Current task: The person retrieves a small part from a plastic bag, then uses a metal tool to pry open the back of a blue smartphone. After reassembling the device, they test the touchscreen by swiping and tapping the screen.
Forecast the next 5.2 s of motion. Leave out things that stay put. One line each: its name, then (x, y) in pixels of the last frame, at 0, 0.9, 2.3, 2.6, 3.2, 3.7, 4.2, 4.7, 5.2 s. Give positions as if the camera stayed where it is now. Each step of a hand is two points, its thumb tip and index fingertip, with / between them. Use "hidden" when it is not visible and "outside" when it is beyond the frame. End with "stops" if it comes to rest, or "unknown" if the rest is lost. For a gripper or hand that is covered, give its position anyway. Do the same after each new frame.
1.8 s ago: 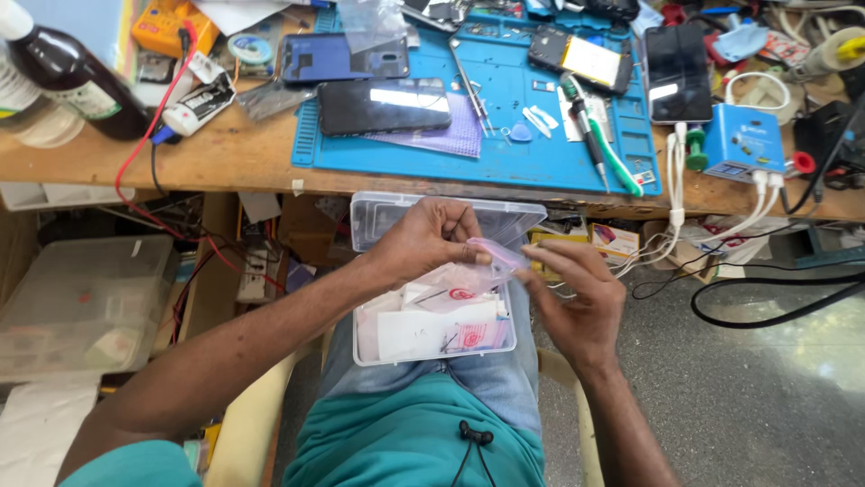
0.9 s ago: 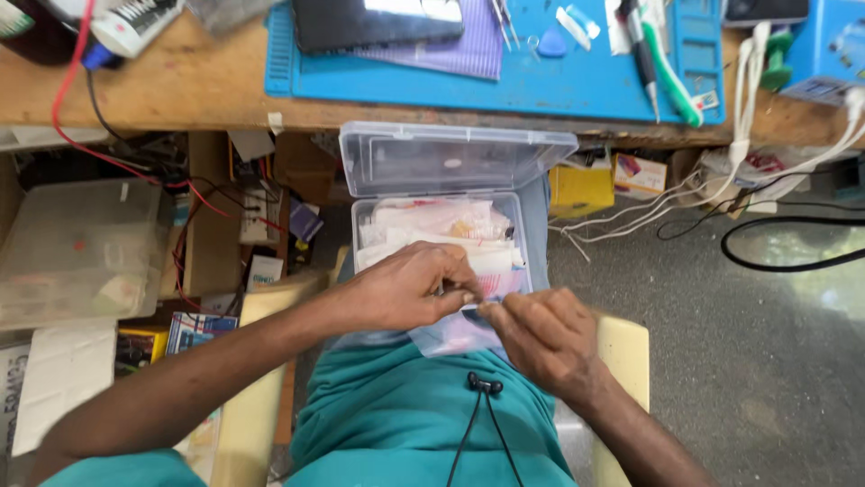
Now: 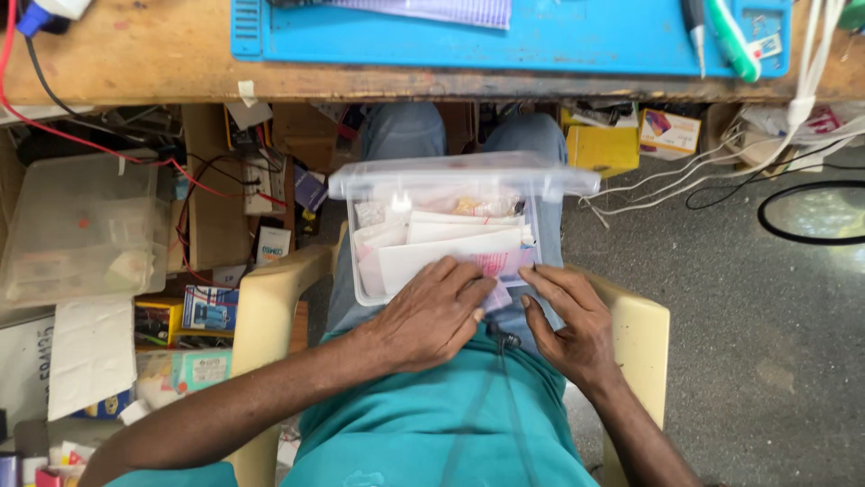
pink zip bag with red logo: (492, 295) (447, 294) (427, 309) (432, 321) (443, 297) (445, 310) (462, 295) (487, 237) (453, 211)
tiny thin black phone part: hidden hidden (483, 258) (469, 280) hidden hidden hidden (503, 261) (458, 248)
left hand: (478, 318)/(491, 285) (447, 303)/(455, 289) (452, 275)/(454, 265) (439, 284)/(431, 278) (450, 262)/(444, 266) (451, 275)/(448, 277) (462, 264)/(465, 261) (476, 214)/(470, 196) (438, 200)/(428, 188)
right hand: (528, 298)/(525, 269) (539, 227)/(550, 195) (474, 294)/(475, 276) (470, 316)/(461, 299) (522, 310)/(485, 277) (514, 339)/(471, 295) (510, 300)/(507, 259) (519, 233)/(534, 206) (481, 261)/(480, 239)

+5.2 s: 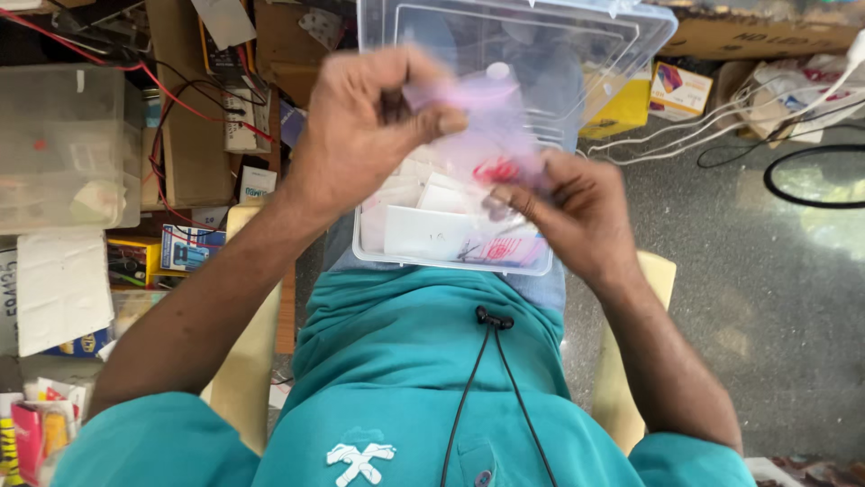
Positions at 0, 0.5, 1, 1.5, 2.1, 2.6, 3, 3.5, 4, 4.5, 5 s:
pink zip bag with red logo: (480, 135) (413, 147) (453, 178) (359, 169) (375, 139) hidden hidden hidden hidden hidden hidden
pink zip bag with red logo: (506, 249) (528, 211) (486, 134) (353, 97) (401, 100) (432, 102) (427, 111) (408, 101) (409, 91) (447, 128) (397, 81)
white paper envelope with handwriting: (441, 235) (441, 235) (441, 235) (443, 240) (430, 132) (365, 128) (364, 132) (342, 137) (355, 129) (380, 159) (400, 184)
blue and white parts packet: hidden hidden (537, 260) (537, 260) (537, 260) (499, 230) (509, 200) (363, 147) (377, 136) (388, 142) (322, 110)
white Techno parts packet: hidden hidden hidden hidden hidden hidden (490, 239) (490, 239) (570, 152) (430, 222) (388, 158)
tiny thin black phone part: (480, 180) (434, 168) (418, 174) (400, 180) hidden hidden hidden hidden hidden hidden hidden
left hand: (463, 121)/(453, 106) (400, 121)/(419, 113) (447, 117)/(473, 120) (346, 78)/(353, 78) (361, 125)/(387, 98) (356, 123)/(354, 87) (355, 124)/(364, 93) (354, 127)/(360, 98) (352, 129)/(367, 94) (400, 171)/(414, 156) (380, 159)/(364, 120)
right hand: (500, 198)/(501, 174) (542, 199)/(542, 184) (499, 124)/(525, 94) (477, 237)/(482, 209) (488, 140)/(495, 106) (511, 217)/(519, 203) (530, 191)/(535, 180) (500, 234)/(508, 197) (587, 140)/(591, 136) (453, 259)/(449, 189) (474, 219)/(472, 180)

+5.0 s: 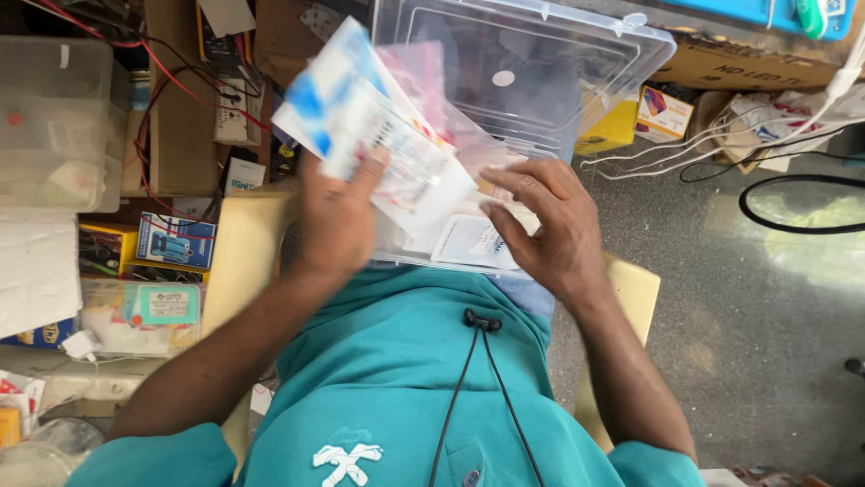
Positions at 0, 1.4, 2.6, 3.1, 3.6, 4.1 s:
pink zip bag with red logo: (416, 78) (447, 125) hidden hidden hidden hidden
white paper envelope with handwriting: (406, 183) (415, 224) (419, 257) (440, 241) (440, 254) (438, 265)
blue and white parts packet: (338, 101) (316, 83) (378, 79) (441, 102) (437, 134) (443, 133)
white Techno parts packet: (395, 156) (316, 136) (357, 136) (382, 152) (405, 168) (427, 183)
white GMAX spare parts packet: (476, 242) (387, 150) (425, 180) (458, 183) (452, 220) (461, 205)
clear Resket zip bag with red stripe: hidden hidden (560, 151) (544, 135) (488, 141) (494, 139)
left hand: (387, 157)/(373, 117) (365, 168)/(369, 123) (402, 191)/(399, 117) (429, 181)/(435, 119) (435, 196)/(452, 178) (428, 179)/(415, 109)
right hand: (476, 222)/(477, 184) (503, 220)/(512, 204) (582, 192)/(594, 164) (556, 196)/(577, 151) (501, 203)/(522, 150) (498, 200)/(524, 142)

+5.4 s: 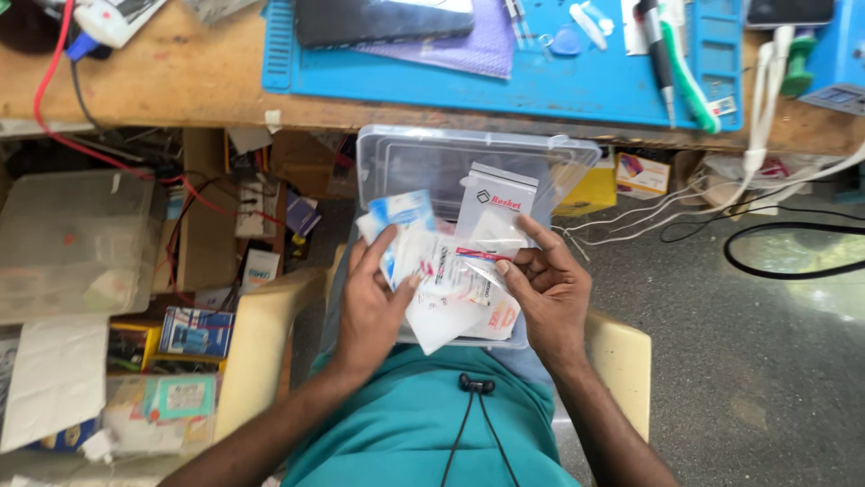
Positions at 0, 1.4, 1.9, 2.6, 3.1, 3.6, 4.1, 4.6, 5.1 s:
white paper envelope with handwriting: (441, 314) (451, 333) stops
blue and white parts packet: (403, 225) (404, 342) stops
white Techno parts packet: (446, 268) (440, 294) stops
clear Resket zip bag with red stripe: (492, 216) (455, 239) (453, 234) (447, 230) (448, 230) (463, 217) (512, 77) outside outside
left hand: (420, 282)/(400, 230) (433, 245)/(434, 234) (457, 231)/(463, 227) (451, 228)/(452, 225) (459, 235)/(442, 218) (462, 218)/(490, 184) (470, 52)/(472, 59) outside outside
right hand: (501, 266)/(523, 218) (506, 268)/(502, 241) (468, 246)/(471, 246) (477, 238)/(477, 211) (472, 248)/(479, 227) (463, 240)/(468, 226) (576, 89)/(561, 76) (609, 2)/outside (646, 16)/outside

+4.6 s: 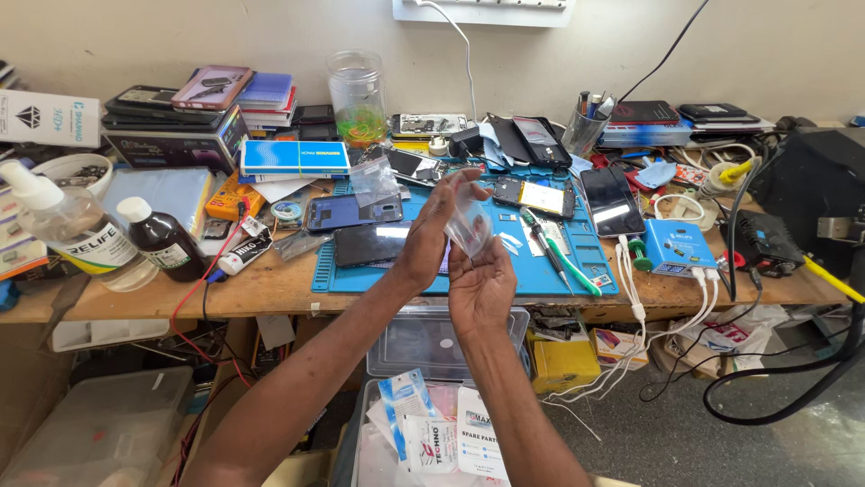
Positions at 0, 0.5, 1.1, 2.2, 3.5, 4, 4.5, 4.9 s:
clear plastic hinged parts box: (439, 406) (439, 406) (439, 406) (439, 406) (325, 405) (257, 394) (180, 380) (111, 369)
clear Resket zip bag with red stripe: (468, 221) (431, 220) (452, 266) (441, 256) stops
left hand: (446, 186)/(480, 171) (416, 164)/(434, 161) (474, 222)/(476, 208) (438, 462)/(439, 391) (244, 459)/(223, 425) (146, 396)/(140, 400) (122, 376)/(99, 368) (374, 226)/(372, 190)
right hand: (501, 235)/(480, 220) (527, 238)/(480, 222) (537, 226)/(502, 226) (447, 482)/(454, 396) (478, 429)/(475, 387) (532, 263)/(529, 252) (521, 278)/(526, 271) (520, 262)/(526, 259)

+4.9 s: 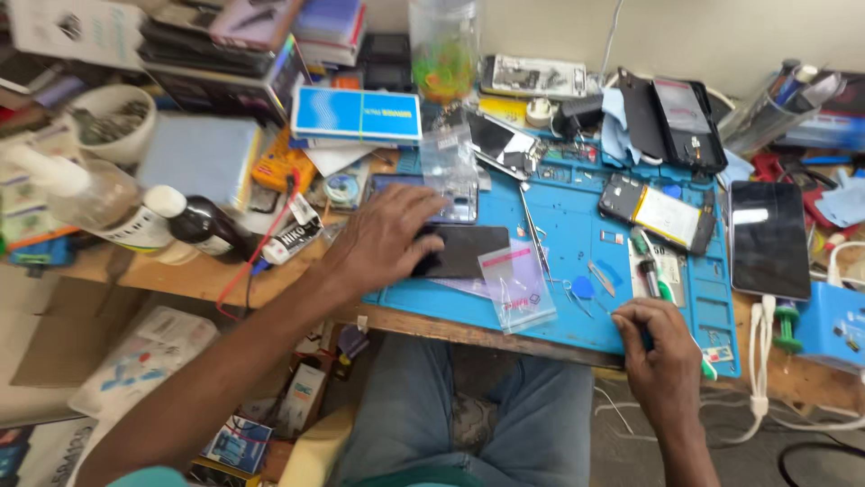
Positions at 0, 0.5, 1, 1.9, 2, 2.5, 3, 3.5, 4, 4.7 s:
blue smartphone back cover: (424, 199) (421, 197) (415, 180) (468, 392) (472, 414) (455, 427) (462, 442) (463, 444) (469, 449) (473, 455)
tiny thin metal phone part: hidden (627, 296) (635, 307) (483, 395) (479, 409) (479, 412) (466, 408) (459, 398) hidden hidden
left hand: (441, 244)/(445, 196) (396, 173)/(400, 167) (395, 221)/(411, 163) (474, 464)/(463, 387) (446, 439)/(458, 388) (447, 463)/(441, 363) (461, 476)/(449, 381) (463, 476)/(451, 383) (464, 476)/(457, 385) (469, 486)/(459, 385)
right hand: (618, 315)/(626, 312) (635, 313)/(634, 309) (649, 302)/(646, 305) (504, 409)/(501, 393) (499, 418)/(496, 404) (487, 422)/(488, 410) (474, 421)/(476, 406) (468, 420)/(464, 399) (477, 406)/(478, 393) (476, 408)/(476, 399)

